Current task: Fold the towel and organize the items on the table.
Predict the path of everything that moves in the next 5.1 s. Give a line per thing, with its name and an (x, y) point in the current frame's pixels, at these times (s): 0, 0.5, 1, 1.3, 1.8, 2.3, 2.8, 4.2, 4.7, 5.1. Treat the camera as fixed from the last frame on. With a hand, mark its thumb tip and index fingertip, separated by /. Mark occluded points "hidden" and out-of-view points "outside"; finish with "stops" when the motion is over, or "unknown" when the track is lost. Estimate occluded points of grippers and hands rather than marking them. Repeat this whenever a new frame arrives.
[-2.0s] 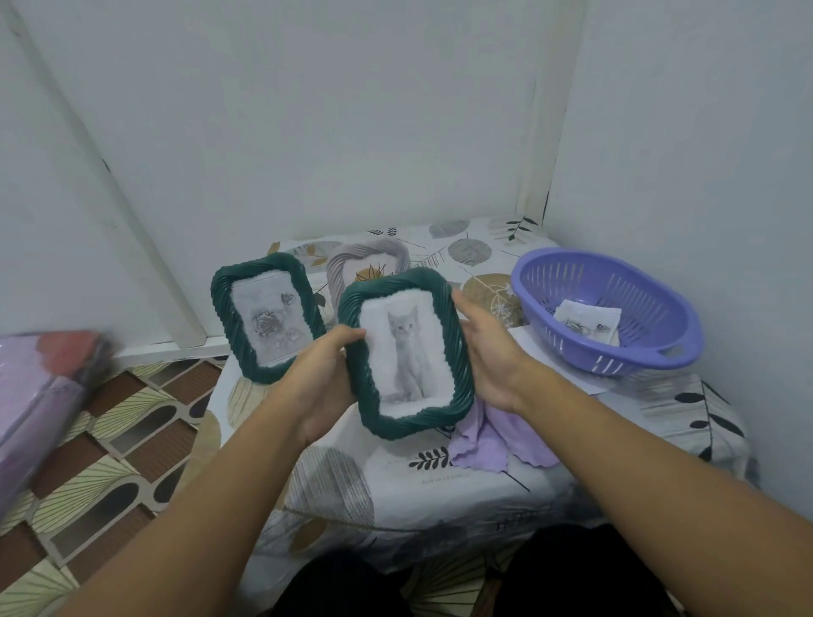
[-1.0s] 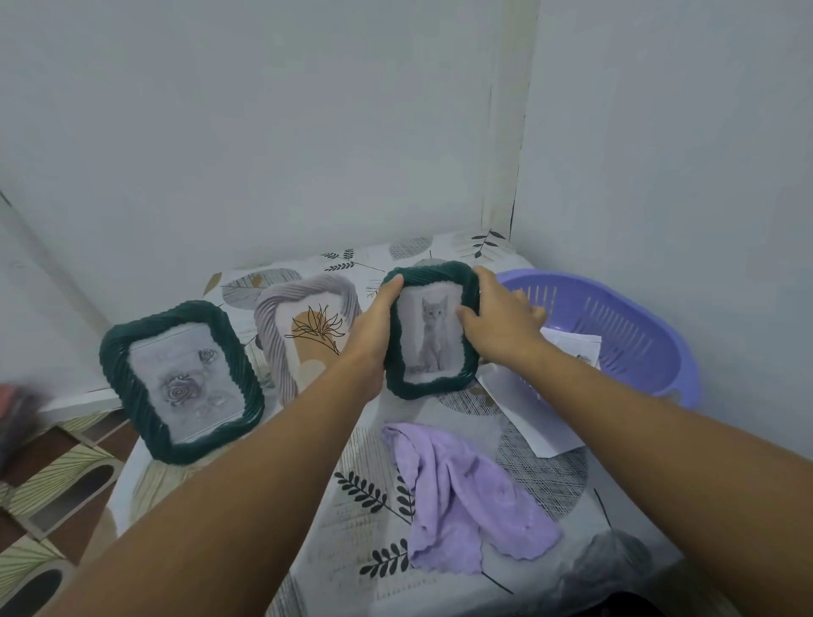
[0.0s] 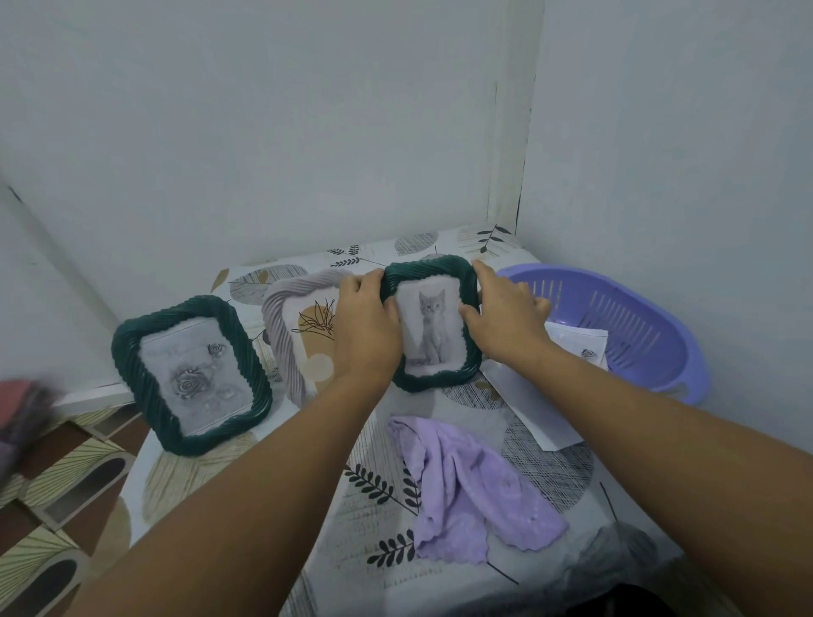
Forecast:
lilac towel: (470, 487) (470, 487) (374, 460) (344, 468) (316, 473) (312, 459) (286, 458) (324, 486) (332, 496) (325, 486)
left hand: (386, 294)/(379, 267) (393, 396)/(390, 405) (348, 445)/(335, 426) (292, 472)/(276, 447) (205, 501)/(184, 469) (330, 503)/(317, 529) (221, 382)/(241, 388) (188, 450)/(184, 460) outside (235, 579)/(219, 594)
right hand: (463, 298)/(474, 256) (411, 430)/(429, 418) (364, 417)/(356, 411) (370, 498)/(380, 460) (370, 465)/(396, 487) (372, 446)/(384, 459) (292, 467)/(307, 467) (375, 384)/(400, 360) (374, 497)/(389, 478) (372, 612)/(377, 549)

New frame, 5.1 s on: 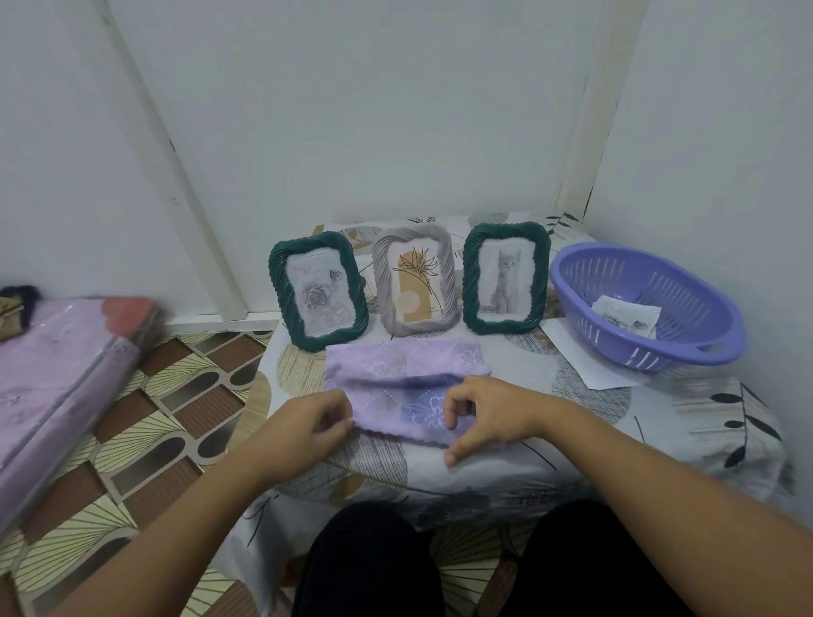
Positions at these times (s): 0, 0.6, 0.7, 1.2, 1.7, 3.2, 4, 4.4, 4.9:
lilac towel: (406, 389) (401, 413) (401, 410) (405, 406) (405, 407) (372, 384) (382, 384) (377, 386) (375, 386)
left hand: (353, 423)/(343, 429) (346, 397)/(343, 406) (342, 390)/(335, 395) (335, 386)/(324, 389) (335, 383)/(337, 374) (467, 429)/(459, 417) (376, 401)/(382, 398) (370, 397)/(365, 409) (357, 409)/(351, 411)
right hand: (448, 461)/(451, 427) (482, 392)/(474, 393) (478, 377)/(470, 377) (476, 368)/(481, 379) (481, 377)/(468, 361) (457, 373)/(471, 376) (437, 363)/(427, 363) (401, 367)/(404, 368) (404, 368)/(413, 352)

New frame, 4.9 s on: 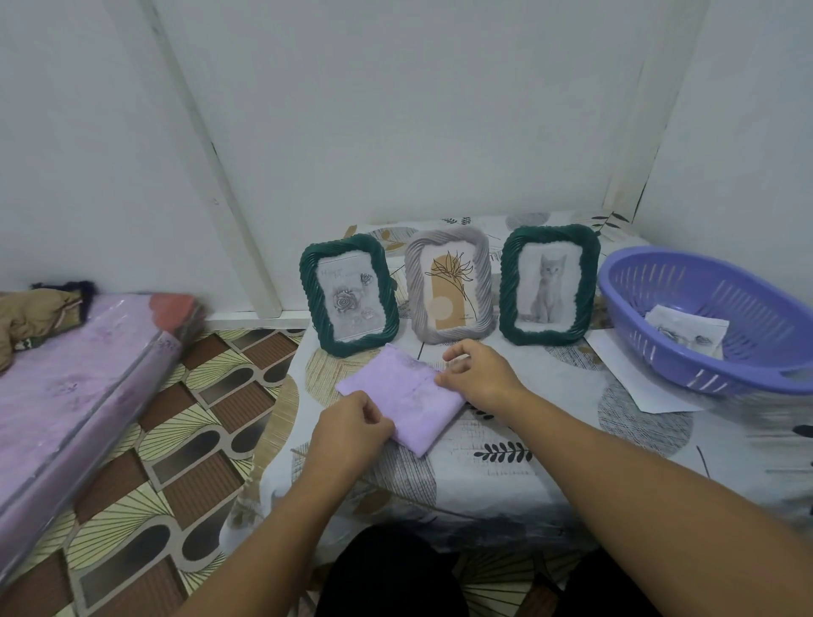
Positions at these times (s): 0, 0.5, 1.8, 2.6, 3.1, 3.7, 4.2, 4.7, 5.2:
lilac towel: (404, 397) (401, 392) (395, 387) (395, 388) (356, 382) (349, 403) stops
purple plastic basket: (708, 321) (708, 321) (708, 321) (708, 321) (708, 321) (708, 321) (708, 321) (672, 316) (674, 317)
left hand: (385, 421)/(379, 423) (443, 440)/(423, 433) (365, 379)/(360, 375) (361, 380)/(358, 383) (328, 392)/(318, 412) (336, 392)/(328, 387) (519, 359)/(513, 373) (624, 368)/(614, 370) (627, 371)/(627, 370)
right hand: (435, 378)/(445, 361) (446, 397)/(444, 397) (413, 366)/(423, 358) (414, 379)/(427, 374) (364, 340)/(377, 322) (380, 362)/(396, 354) (628, 308)/(633, 304) (689, 371)/(714, 381) (695, 368)/(723, 385)

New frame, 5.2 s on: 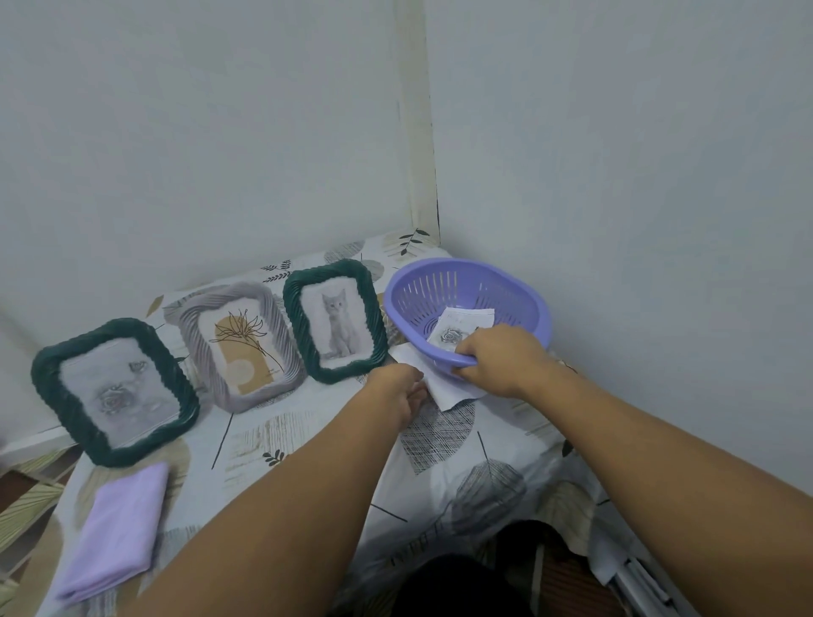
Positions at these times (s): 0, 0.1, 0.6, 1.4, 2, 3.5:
white paper sheet: (440, 383) (441, 382) (440, 380) (436, 377) (403, 305) (466, 331)
left hand: (422, 381)/(423, 379) (426, 378)/(428, 377) (430, 380)/(429, 364) (425, 354)/(429, 353) (396, 330)/(391, 352) (403, 297)/(403, 303)
right hand: (460, 364)/(479, 373) (461, 363)/(480, 372) (455, 362)/(476, 370) (452, 357)/(468, 368) (414, 286)/(408, 312) (476, 317)/(480, 321)

